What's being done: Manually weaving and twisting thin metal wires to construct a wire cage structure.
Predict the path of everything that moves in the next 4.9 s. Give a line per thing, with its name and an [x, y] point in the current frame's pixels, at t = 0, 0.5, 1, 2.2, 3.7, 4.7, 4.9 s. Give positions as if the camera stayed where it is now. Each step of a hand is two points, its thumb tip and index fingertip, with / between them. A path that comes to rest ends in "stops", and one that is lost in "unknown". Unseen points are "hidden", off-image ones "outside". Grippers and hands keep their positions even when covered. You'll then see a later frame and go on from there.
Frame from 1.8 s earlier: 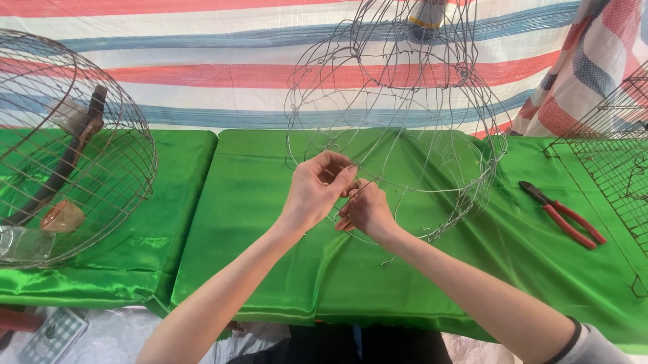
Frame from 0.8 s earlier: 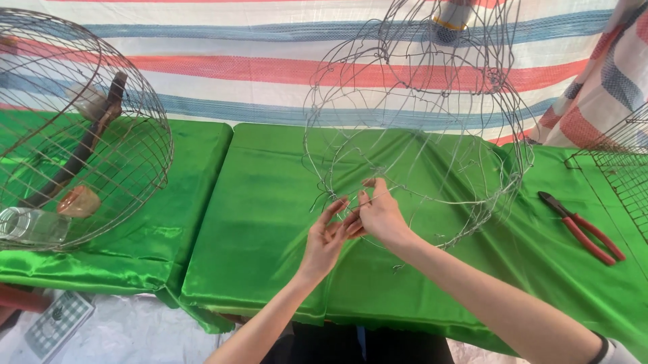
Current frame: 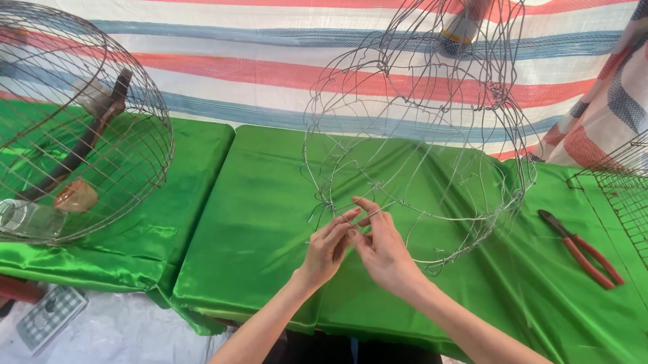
left hand: [354, 235]/[358, 226] [355, 232]/[357, 234] [354, 233]/[362, 235] [355, 215]/[365, 213] [334, 208]/[361, 229] [324, 230]/[329, 227] [319, 228]/[325, 234]
right hand: [350, 229]/[352, 200] [359, 221]/[382, 181] [353, 220]/[377, 182] [366, 190]/[350, 186] [354, 192]/[341, 194] [335, 218]/[329, 211] [340, 213]/[334, 209]

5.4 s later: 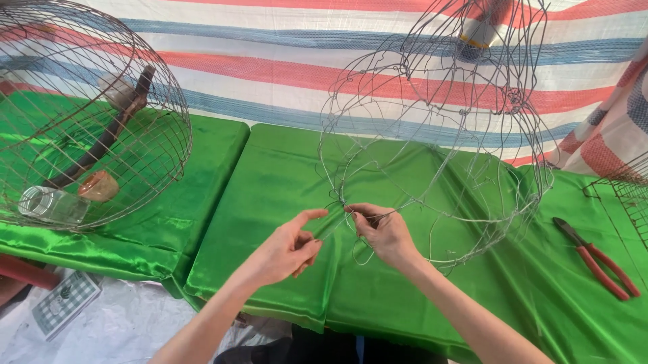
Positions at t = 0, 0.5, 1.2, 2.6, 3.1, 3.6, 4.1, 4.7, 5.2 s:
left hand: [314, 245]/[327, 219] [338, 199]/[364, 201] [360, 182]/[365, 217] [346, 200]/[363, 185] [368, 200]/[373, 203] [362, 194]/[362, 196] [322, 226]/[338, 216] [360, 214]/[359, 183] [360, 212]/[352, 183]
right hand: [354, 220]/[344, 212] [355, 218]/[343, 211] [355, 217]/[348, 227] [356, 218]/[347, 217] [364, 236]/[366, 245] [355, 232]/[356, 227] [354, 225]/[347, 230] [359, 205]/[351, 220] [358, 204]/[348, 216]

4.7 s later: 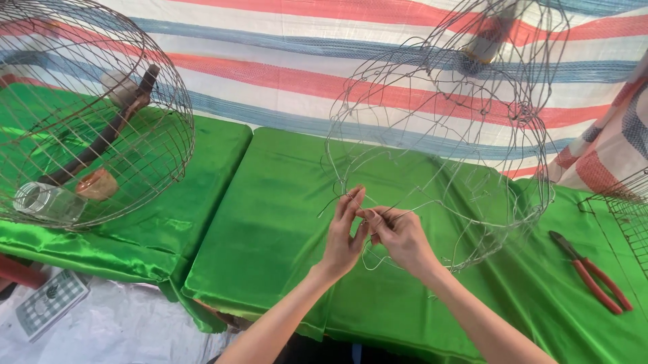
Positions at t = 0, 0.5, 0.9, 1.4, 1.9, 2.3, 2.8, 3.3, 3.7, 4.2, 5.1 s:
left hand: [366, 221]/[366, 189] [367, 219]/[359, 189] [364, 214]/[377, 205] [359, 216]/[376, 224] [350, 216]/[363, 231] [344, 220]/[354, 236] [344, 220]/[352, 238] [347, 220]/[362, 235] [349, 218]/[363, 235] [352, 285]/[368, 259] [351, 249]/[349, 231]
right hand: [367, 212]/[358, 227] [366, 210]/[354, 223] [364, 209]/[351, 219] [364, 210]/[349, 215] [358, 213]/[344, 213] [360, 216]/[345, 217] [360, 216]/[343, 219] [360, 215]/[342, 217] [358, 214]/[341, 215] [365, 209]/[348, 218] [361, 201]/[344, 204]

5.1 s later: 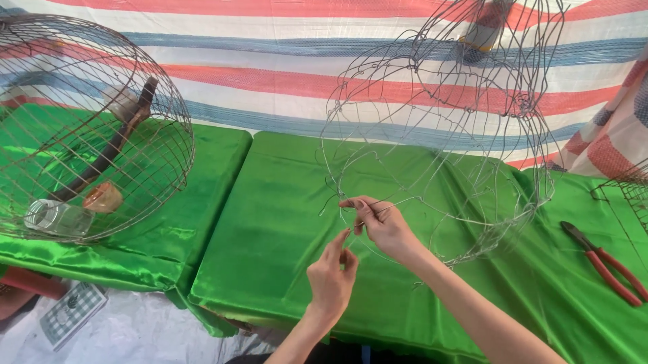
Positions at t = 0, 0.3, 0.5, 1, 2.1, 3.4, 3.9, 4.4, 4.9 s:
left hand: [349, 251]/[347, 233] [350, 258]/[350, 245] [343, 264]/[350, 257] [345, 264]/[349, 271] [243, 247]/[287, 241] [340, 226]/[352, 225] [338, 225]/[348, 225] [342, 220]/[349, 232] [347, 219]/[348, 226]
right hand: [356, 202]/[340, 206] [357, 202]/[340, 205] [356, 206]/[340, 211] [358, 211]/[340, 213] [357, 205]/[341, 210] [358, 213]/[345, 226] [359, 213]/[346, 225] [362, 209]/[350, 219] [359, 213]/[351, 216]

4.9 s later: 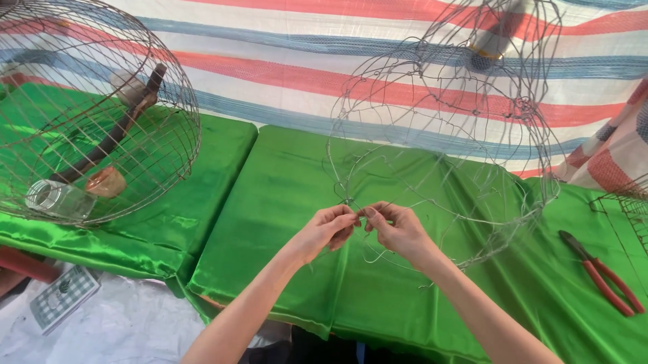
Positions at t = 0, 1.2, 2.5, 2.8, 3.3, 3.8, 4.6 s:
left hand: [356, 217]/[356, 225] [367, 233]/[373, 237] [359, 212]/[371, 201] [363, 207]/[375, 201] [365, 203]/[377, 198] [363, 199]/[379, 195] [380, 199]/[380, 199]
right hand: [367, 212]/[359, 215] [365, 213]/[358, 206] [424, 251]/[419, 239] [427, 244]/[424, 242] [429, 238]/[430, 237] [433, 237]/[434, 230] [434, 235]/[434, 229]

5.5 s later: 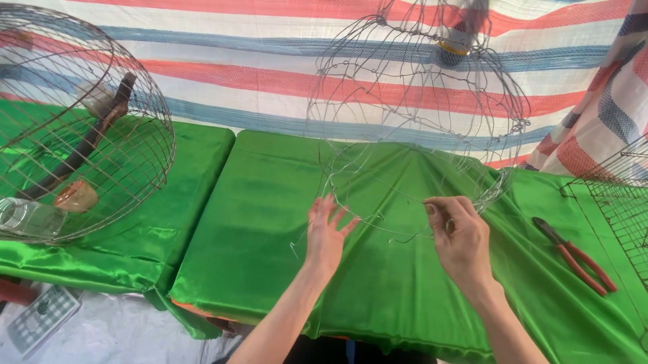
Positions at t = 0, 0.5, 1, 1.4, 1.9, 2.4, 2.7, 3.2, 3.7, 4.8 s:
silver wire cage frame: [418, 116] [423, 120] [422, 133] [422, 134] [423, 132] [421, 128] [424, 131] [425, 132] [424, 131] [432, 130]
left hand: [328, 194]/[327, 195] [343, 208]/[342, 204] [307, 236]/[318, 234] [328, 198]/[335, 194] [334, 198]/[339, 198] [333, 204]/[340, 199] [337, 205]/[342, 199] [336, 203]/[343, 208] [326, 203]/[325, 207] [338, 191]/[326, 180]
right hand: [432, 210]/[428, 206] [429, 223]/[437, 200] [428, 245]/[423, 238] [422, 248]/[419, 241] [431, 264]/[425, 243] [363, 237]/[392, 196] [349, 204]/[358, 191] [344, 201]/[337, 196] [343, 201]/[338, 200] [343, 206]/[335, 207]

